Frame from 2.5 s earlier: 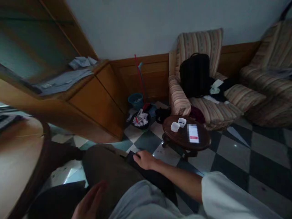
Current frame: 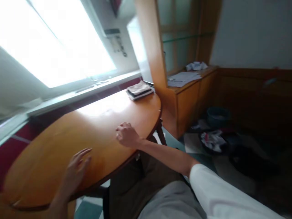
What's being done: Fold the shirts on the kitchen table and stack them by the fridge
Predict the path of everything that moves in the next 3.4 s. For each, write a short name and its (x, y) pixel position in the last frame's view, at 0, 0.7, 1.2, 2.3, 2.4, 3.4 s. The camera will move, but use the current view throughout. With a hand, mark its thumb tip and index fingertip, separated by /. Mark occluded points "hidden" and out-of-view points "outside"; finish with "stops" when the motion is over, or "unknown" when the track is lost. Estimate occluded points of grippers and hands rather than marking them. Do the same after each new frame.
white shirt: (139, 88) (139, 88) (139, 88) (81, 131) (61, 112) (39, 147)
black shirt: (137, 94) (137, 94) (137, 94) (135, 95) (130, 92) (74, 130)
left hand: (91, 155)/(91, 151) (103, 131)/(106, 128) (103, 130)/(106, 128) (68, 121)/(66, 122) (25, 103)/(30, 105) (71, 134)/(66, 131)
right hand: (117, 135)/(116, 133) (107, 122)/(105, 123) (122, 98)/(120, 97) (130, 87)/(132, 89) (115, 81)/(116, 82) (135, 92)/(136, 92)

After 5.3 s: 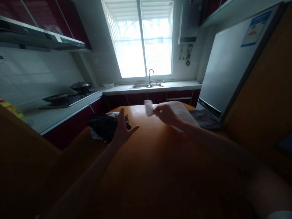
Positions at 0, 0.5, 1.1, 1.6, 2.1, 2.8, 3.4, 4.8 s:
white shirt: (178, 113) (131, 109) (114, 133) stops
gray T-shirt with lettering: (205, 119) (196, 120) (179, 101) (110, 122) (114, 118) (114, 119) stops
left hand: (136, 125)/(124, 109) (103, 84)/(99, 84) (97, 135)/(87, 129) (115, 135)/(112, 126) (112, 135)/(112, 129) (147, 152)/(148, 142) (144, 156)/(146, 145) (132, 129)/(131, 122)
right hand: (153, 110)/(155, 115) (197, 121)/(199, 119) (166, 89)/(166, 91) (136, 109)/(134, 108) (172, 133)/(168, 130) (161, 145)/(162, 137) stops

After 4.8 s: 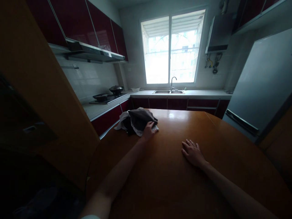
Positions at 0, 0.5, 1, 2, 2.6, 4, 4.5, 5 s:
white shirt: (138, 131) (138, 131) (138, 131) (135, 118) stops
gray T-shirt with lettering: (142, 118) (165, 132) (171, 131) (189, 135) (184, 141) (170, 146) (178, 143) (188, 156)
left hand: (155, 128)/(155, 122) (182, 158)/(189, 157) (151, 133)/(154, 129) (128, 129)/(132, 126) (170, 146)/(174, 140) (158, 177)/(166, 160) (150, 158)/(152, 146) (144, 161)/(153, 153)
right hand: (182, 149)/(182, 143) (196, 137)/(195, 133) (200, 143)/(194, 139) (219, 145)/(217, 143) (188, 151)/(184, 150) (193, 140)/(189, 133) (207, 150)/(210, 150) (238, 179)/(231, 171)

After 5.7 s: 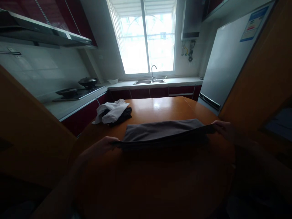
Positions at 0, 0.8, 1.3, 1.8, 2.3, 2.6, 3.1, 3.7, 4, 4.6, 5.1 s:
gray T-shirt with lettering: (165, 134) (164, 121) (164, 125) (162, 118) (162, 114) (162, 114) (165, 124) (165, 129) stops
left hand: (119, 145)/(120, 148) (141, 95)/(138, 93) (146, 113)/(144, 110) (145, 107)/(142, 105) (142, 119)/(144, 115) (142, 121)/(143, 115) (131, 143)/(134, 142) (151, 142)/(151, 136) (133, 127)/(133, 125) (114, 134)/(114, 131) (145, 151)/(148, 140)
right hand: (212, 126)/(210, 129) (182, 93)/(185, 90) (180, 112)/(184, 110) (177, 105)/(179, 103) (179, 114)/(177, 114) (182, 115)/(181, 115) (202, 144)/(202, 146) (180, 135)/(181, 131) (191, 124)/(191, 124) (225, 127)/(222, 124) (184, 149)/(180, 137)

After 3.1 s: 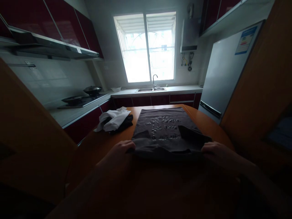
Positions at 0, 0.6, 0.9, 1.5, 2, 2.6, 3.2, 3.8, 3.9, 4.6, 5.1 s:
gray T-shirt with lettering: (166, 133) (166, 138) (165, 137) (166, 139) (165, 137) (163, 146) (163, 146) (161, 146) (161, 145) (164, 146) (164, 146)
left hand: (132, 153)/(135, 151) (152, 151)/(152, 145) (134, 135)/(134, 133) (115, 143)/(116, 139) (146, 161)/(149, 149) (136, 176)/(143, 159) (140, 150)/(142, 140) (105, 145)/(102, 146) (106, 145)/(103, 147) (126, 149)/(126, 142) (139, 138)/(139, 132)
right hand: (204, 154)/(204, 157) (182, 144)/(183, 140) (193, 132)/(192, 132) (228, 137)/(224, 133) (186, 159)/(182, 146) (183, 175)/(179, 157) (194, 142)/(194, 133) (231, 147)/(232, 148) (235, 144)/(236, 144) (212, 144)/(213, 139) (185, 135)/(184, 129)

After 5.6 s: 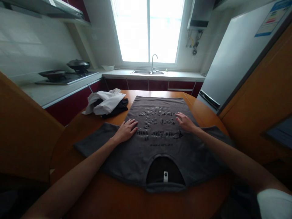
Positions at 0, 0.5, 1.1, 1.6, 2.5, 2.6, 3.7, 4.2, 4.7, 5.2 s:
left hand: (137, 128)/(138, 123) (136, 129)/(137, 123) (147, 102)/(146, 98) (146, 99)/(143, 97) (154, 160)/(161, 141) (155, 162)/(160, 141) (92, 141)/(84, 141) (98, 135)/(92, 136) (135, 139)/(131, 137) (137, 137)/(139, 129)
right hand: (176, 118)/(175, 116) (182, 97)/(176, 99) (171, 102)/(172, 100) (175, 100)/(177, 98) (165, 151)/(160, 137) (164, 152)/(160, 139) (166, 149)/(162, 142) (166, 150)/(162, 144) (166, 150)/(162, 145) (167, 151)/(162, 150)

